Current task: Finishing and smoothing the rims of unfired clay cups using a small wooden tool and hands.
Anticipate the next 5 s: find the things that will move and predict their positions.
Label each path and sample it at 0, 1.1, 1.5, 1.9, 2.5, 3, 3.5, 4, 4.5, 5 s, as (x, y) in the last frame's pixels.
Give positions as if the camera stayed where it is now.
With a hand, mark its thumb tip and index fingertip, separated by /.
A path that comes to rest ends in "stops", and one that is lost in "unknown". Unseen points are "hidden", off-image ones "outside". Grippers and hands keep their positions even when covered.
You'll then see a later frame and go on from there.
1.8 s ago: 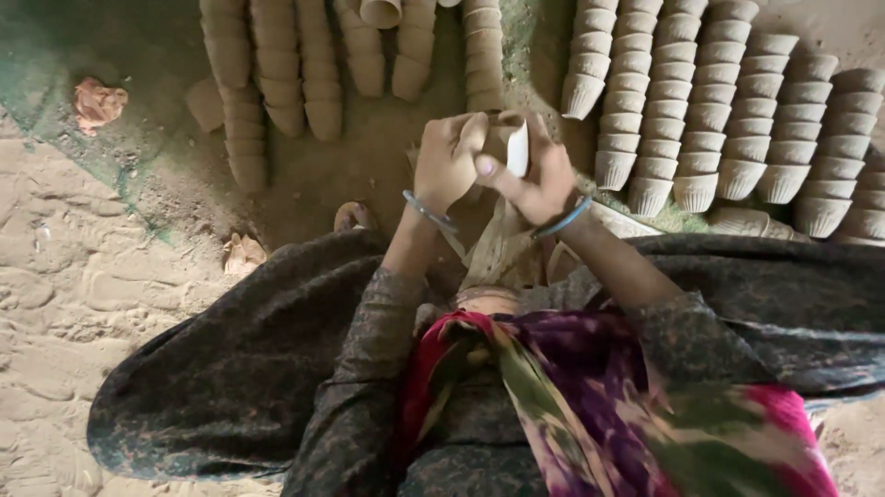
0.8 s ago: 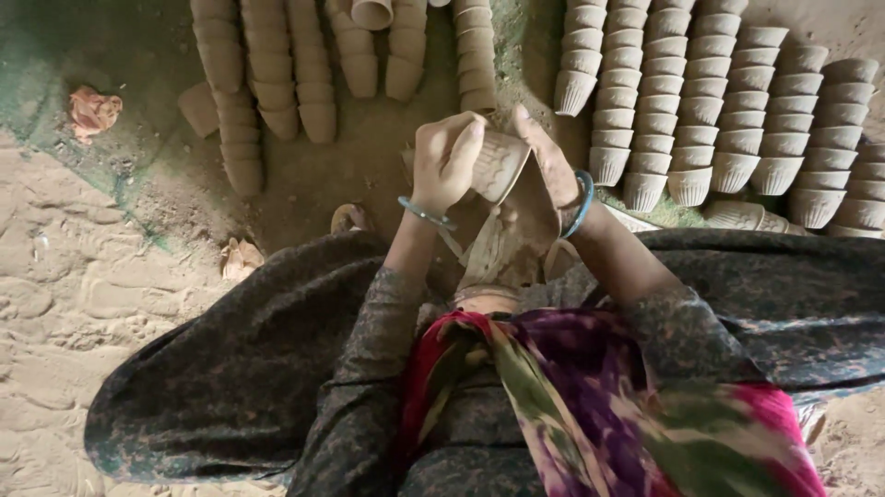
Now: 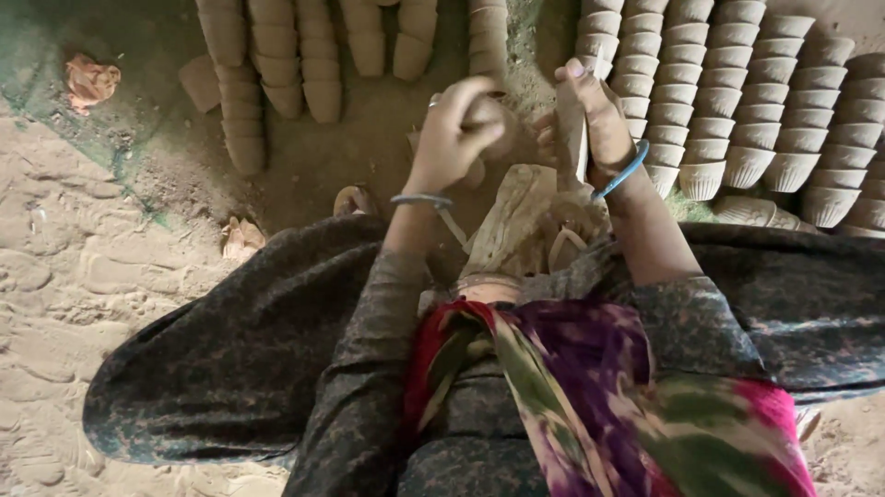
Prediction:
small sandpaper sheet: (575, 135) (571, 131) (569, 139) (564, 139) (561, 141) (488, 173) (546, 125) (507, 170) (544, 178) (540, 175)
ribbed unfired clay cup: (492, 128) (467, 172) (467, 172) (467, 172) (467, 172) hidden hidden hidden hidden hidden
ribbed unfired clay cup: hidden (432, 148) (432, 148) (401, 143) (365, 112) (446, 144) (533, 178) (528, 169) (522, 156) (517, 152)
left hand: (498, 128)/(491, 89) (420, 129)/(406, 127) (412, 154)/(412, 156) (415, 157)/(404, 151) (337, 108)/(360, 93) (501, 161)/(500, 114) (525, 137)/(537, 140) (491, 103)/(517, 111) (502, 116)/(504, 117) (497, 110)/(500, 122)
right hand: (585, 65)/(557, 74) (557, 87)/(549, 88) (553, 98)/(547, 98) (547, 99)/(543, 99) (543, 100)/(540, 91) (459, 220)/(473, 118) (537, 92)/(491, 116) (485, 196)/(510, 88) (514, 123)/(494, 126) (516, 130)/(504, 117)

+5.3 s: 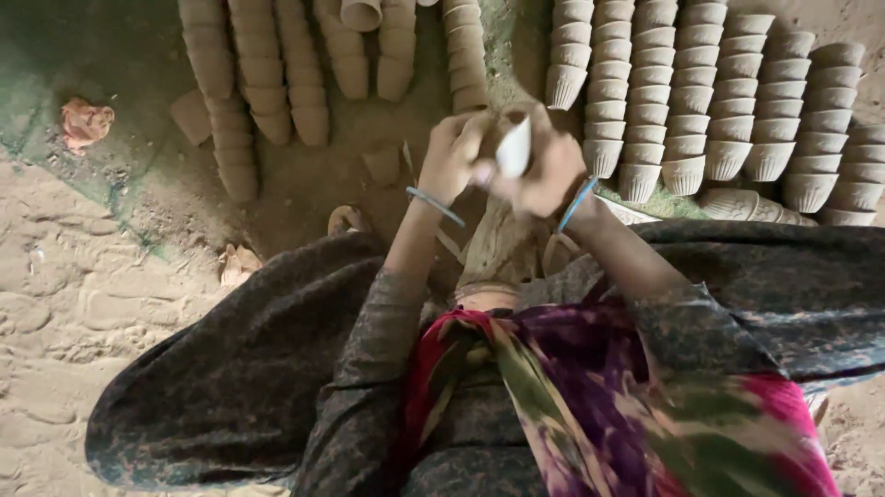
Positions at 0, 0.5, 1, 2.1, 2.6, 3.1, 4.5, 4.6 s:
small sandpaper sheet: (514, 148) (543, 182) (533, 183) (499, 114) (526, 115) (537, 150) (543, 163) (544, 158)
ribbed unfired clay cup: (491, 144) (506, 156) (501, 167) (494, 182) (503, 179) (464, 126) (455, 180) (455, 180)
ribbed unfired clay cup: (383, 163) (383, 163) (383, 163) (383, 163) (383, 163) (383, 163) (397, 175) (390, 166)
left hand: (481, 114)/(484, 124) (487, 121)/(486, 123) (486, 130)/(492, 135) (477, 147)/(497, 134) (493, 141)/(503, 127) (430, 102)/(441, 89) (404, 177)/(393, 179) (381, 161)/(373, 166)
right hand: (487, 155)/(498, 128) (514, 104)/(482, 135) (499, 121)/(476, 143) (460, 126)/(519, 44) (491, 89)/(499, 63) (567, 102)/(512, 84) (582, 99)/(536, 87) (583, 94)/(533, 83)

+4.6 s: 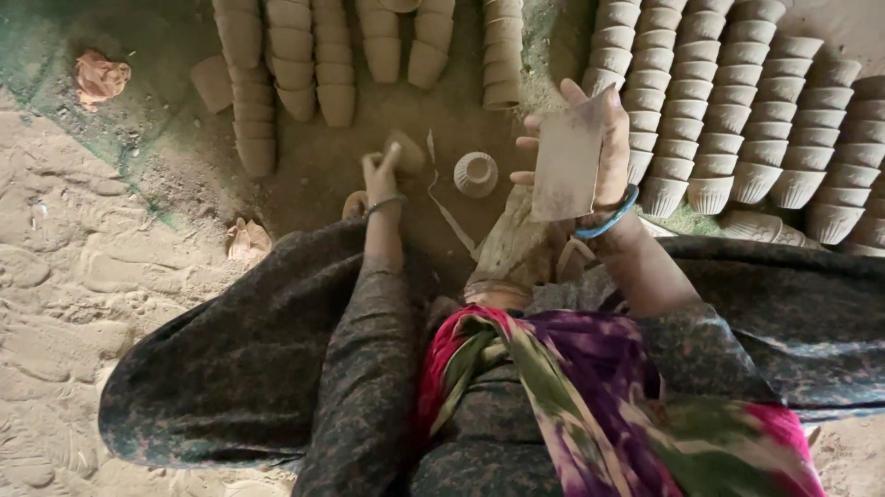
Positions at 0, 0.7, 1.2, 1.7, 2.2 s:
small sandpaper sheet: (568, 160) (460, 139) (505, 149) (505, 129) (515, 117)
ribbed unfired clay cup: (404, 152) (432, 141) (469, 128) (434, 96) (490, 110)
left hand: (396, 146)/(386, 150) (421, 169)/(425, 64) (440, 105)/(464, 104) (395, 74)/(418, 82) (460, 86)/(473, 108)
right hand: (618, 97)/(564, 81) (427, 176)/(443, 78) (526, 73)/(487, 77) (461, 162)/(523, 62) (480, 131)/(516, 61)

